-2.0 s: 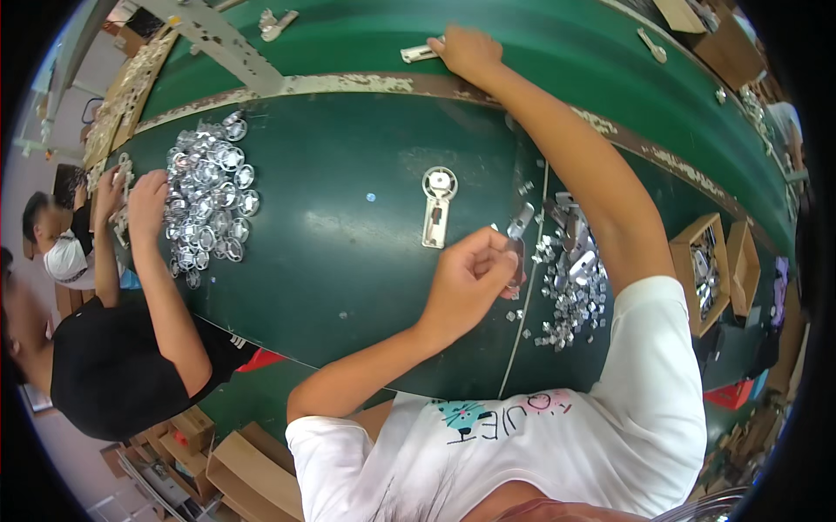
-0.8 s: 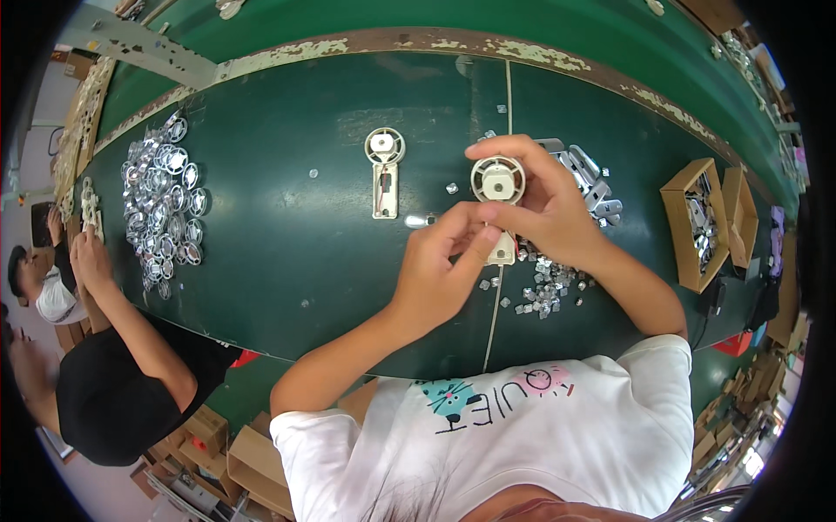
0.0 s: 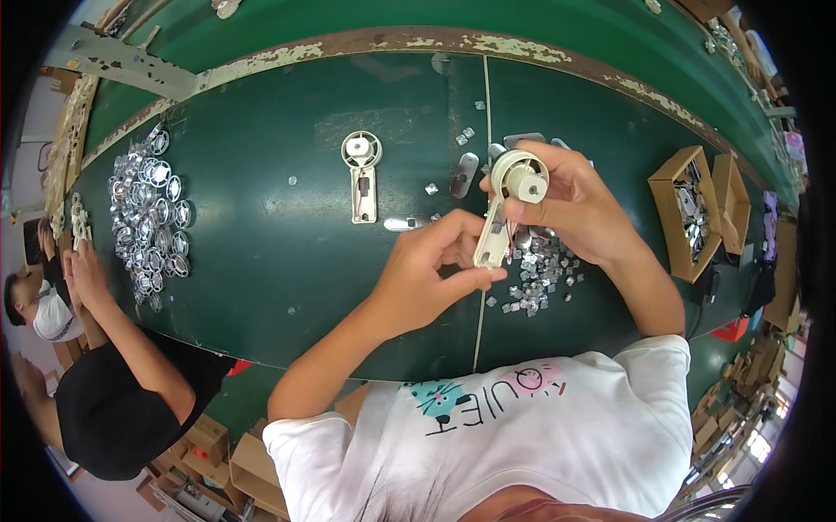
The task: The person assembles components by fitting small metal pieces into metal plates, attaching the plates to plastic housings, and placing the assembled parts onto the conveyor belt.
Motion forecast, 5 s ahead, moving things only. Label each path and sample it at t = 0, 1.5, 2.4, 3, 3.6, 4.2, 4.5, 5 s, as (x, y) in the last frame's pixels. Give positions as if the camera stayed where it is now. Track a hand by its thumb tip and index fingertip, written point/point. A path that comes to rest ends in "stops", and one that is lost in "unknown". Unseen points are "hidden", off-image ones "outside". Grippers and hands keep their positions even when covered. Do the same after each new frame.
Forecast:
oblong silver metal plate: (464, 175) (464, 175) (463, 175) (464, 188) (476, 202) (473, 207) (478, 205) (495, 242)
left hand: (498, 277)/(493, 239) (500, 270)/(505, 201) (451, 205)/(455, 174) (460, 211)/(455, 183) (451, 211)/(460, 190) (462, 210)/(457, 183) (473, 216)/(471, 186) (493, 247)/(498, 219)
right hand: (508, 210)/(489, 186) (503, 184)/(480, 139) (482, 18)/outside (517, 214)/(502, 203) (503, 201)/(500, 192) (494, 207)/(491, 195) (491, 208)/(491, 199) (379, 154)/(391, 109)

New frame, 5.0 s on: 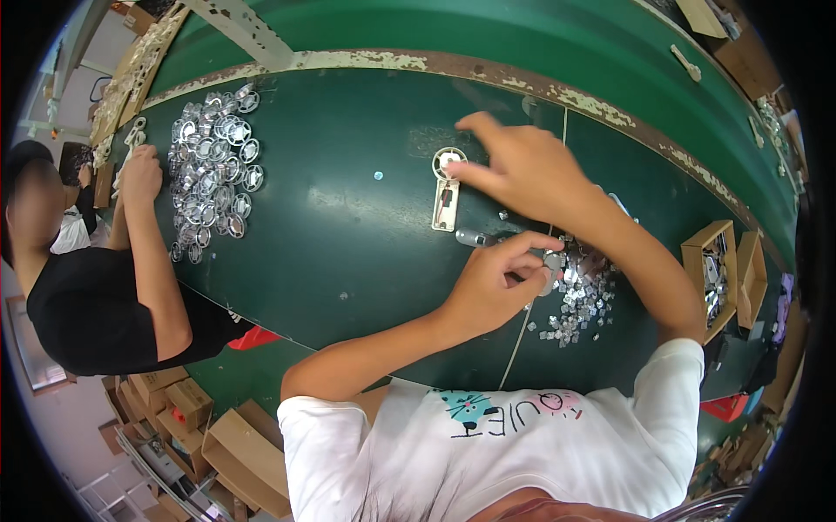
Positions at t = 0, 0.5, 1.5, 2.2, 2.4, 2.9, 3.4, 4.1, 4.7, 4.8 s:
cream plastic fan housing: (447, 187) (560, 238) (551, 245) hidden hidden hidden hidden hidden hidden hidden
cream plastic fan housing: hidden hidden hidden hidden hidden hidden hidden outside (557, 186) (555, 219)
oblong silver metal plate: (551, 270) (541, 257) hidden hidden hidden hidden hidden hidden hidden hidden
oblong silver metal plate: (474, 239) (474, 239) (474, 239) (483, 238) (485, 238) (477, 212) (524, 212) (521, 243) (523, 232) (528, 239)
small square metal piece: hidden hidden hidden (510, 214) (504, 211) (504, 206) (528, 210) hidden hidden hidden
left hand: (546, 275)/(554, 252) (530, 251)/(541, 237) (537, 257)/(524, 219) (488, 231)/(489, 210) (473, 249)/(477, 227) (484, 226)/(483, 209) (519, 222)/(517, 204) (521, 235)/(526, 237) (512, 227)/(524, 219) (515, 229)/(528, 223)
right hand: (467, 171)/(483, 134) (547, 220)/(549, 189) (553, 246)/(542, 225) (584, 45)/(593, 35) (522, 229)/(517, 218) (521, 217)/(516, 206) (538, 219)/(538, 208) outside (532, 173)/(539, 130) (534, 214)/(543, 170)

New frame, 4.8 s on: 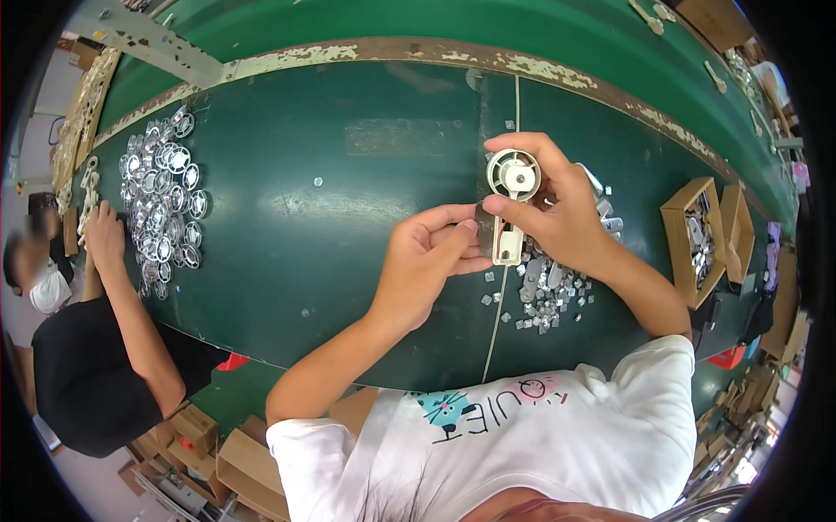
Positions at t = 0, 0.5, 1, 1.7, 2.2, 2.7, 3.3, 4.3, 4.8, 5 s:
cream plastic fan housing: (511, 205) (492, 213) (496, 214) hidden hidden hidden hidden hidden hidden hidden
oblong silver metal plate: hidden hidden hidden hidden hidden hidden hidden (524, 229) (499, 247) (498, 246)
left hand: (469, 221)/(484, 210) (480, 229)/(492, 218) (487, 234)/(477, 222) (481, 224)/(489, 193) (532, 329)/(558, 313) (524, 256)/(529, 244) (533, 251)/(542, 237) (516, 234)/(518, 228) (501, 240)/(504, 232) (492, 238)/(495, 233)
right hand: (487, 203)/(491, 152) (470, 215)/(473, 163) (499, 222)/(482, 177) outside (513, 141)/(509, 125) (542, 133)/(541, 130) (574, 183)/(578, 169) (533, 235)/(535, 221) outside outside

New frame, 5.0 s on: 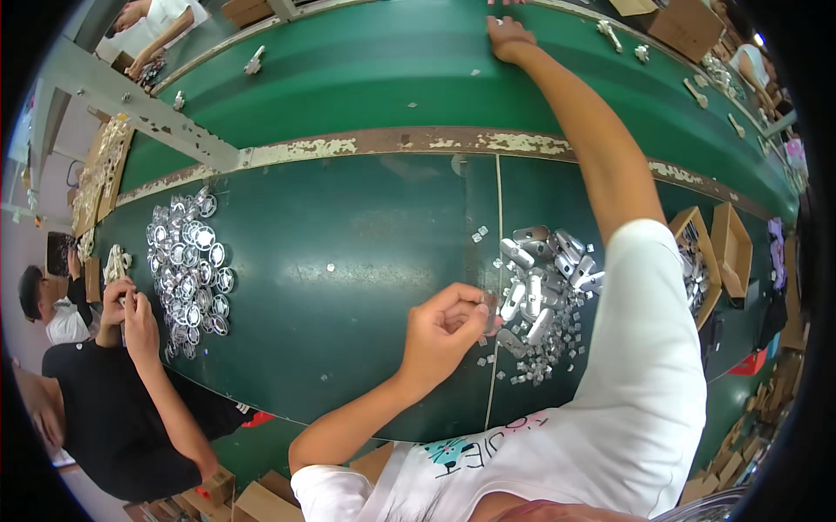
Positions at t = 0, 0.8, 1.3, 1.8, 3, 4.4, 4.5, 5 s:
oblong silver metal plate: hidden hidden hidden hidden hidden hidden (502, 280) (477, 271)
left hand: (484, 307)/(488, 302) (485, 296)/(503, 292) (498, 307)/(501, 293) (505, 309)/(495, 264) (512, 303)/(508, 293) (503, 309)/(500, 303) (494, 289)/(491, 274) (471, 275)/(474, 267)
right hand: (492, 32)/(493, 17) (488, 281)/(491, 243) (496, 289)/(483, 246) (519, 283)/(517, 254) (537, 81)/(548, 57) (504, 246)/(500, 241) (515, 228)/(511, 221) (490, 275)/(491, 264)

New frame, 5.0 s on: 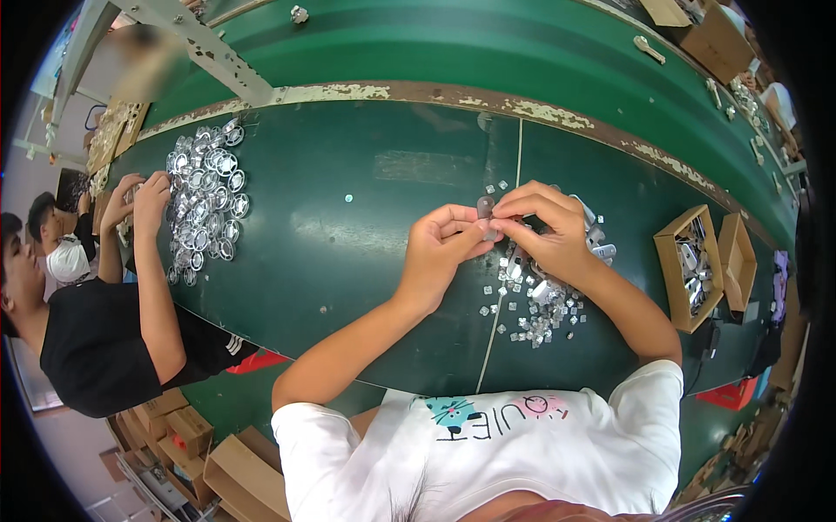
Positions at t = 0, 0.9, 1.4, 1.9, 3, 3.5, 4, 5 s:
cream plastic fan housing: hidden hidden hidden hidden outside (527, 86) (519, 244) (523, 255)
left hand: (482, 221)/(485, 217) (485, 227)/(490, 215) (483, 226)/(487, 222) (484, 229)/(484, 218) (500, 251)/(497, 246) (486, 224)/(497, 223) (501, 250)/(519, 251) (514, 275)/(506, 274)
right hand: (501, 222)/(502, 210) (497, 228)/(498, 213) (498, 229)/(497, 218) (498, 219)/(497, 210) (378, 25)/(365, 5) (530, 75)/(525, 48) (528, 236)/(509, 192) (524, 254)/(516, 228)

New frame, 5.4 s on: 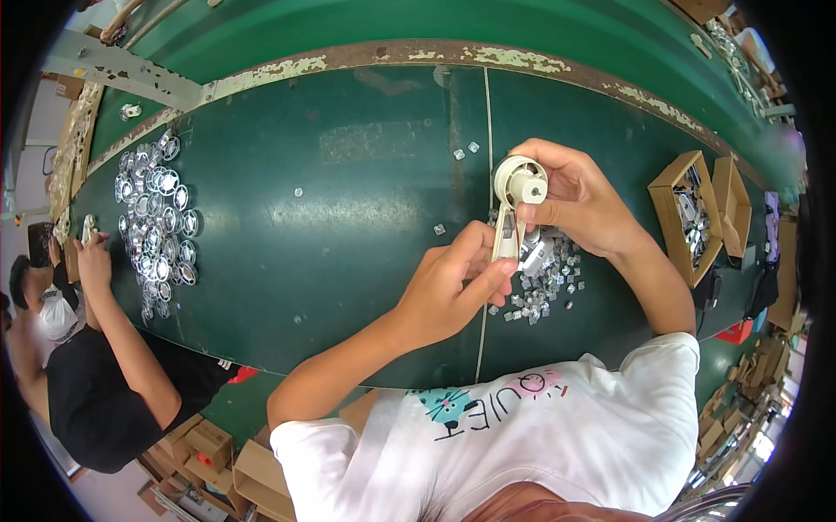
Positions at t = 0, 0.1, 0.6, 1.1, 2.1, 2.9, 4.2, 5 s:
cream plastic fan housing: (513, 211) (515, 231) hidden hidden hidden hidden hidden hidden
cream plastic fan housing: hidden hidden hidden hidden hidden hidden (199, 69) (480, 85)
oblong silver metal plate: hidden hidden hidden hidden (498, 231) (488, 230) hidden (468, 206)
left hand: (512, 268)/(504, 256) (523, 305)/(515, 259) (494, 258)/(501, 242) (517, 295)/(539, 272) (479, 233)/(489, 215) (479, 234)/(485, 223) (502, 252)/(490, 235) (459, 200)/(471, 198)
right hand: (518, 217)/(500, 175) (516, 220)/(491, 189) (491, 63)/(487, 49) (563, 215)/(571, 210) (515, 238)/(513, 224) (502, 236)/(499, 230) (223, 57)/(194, 57) (453, 37)/(442, 56)

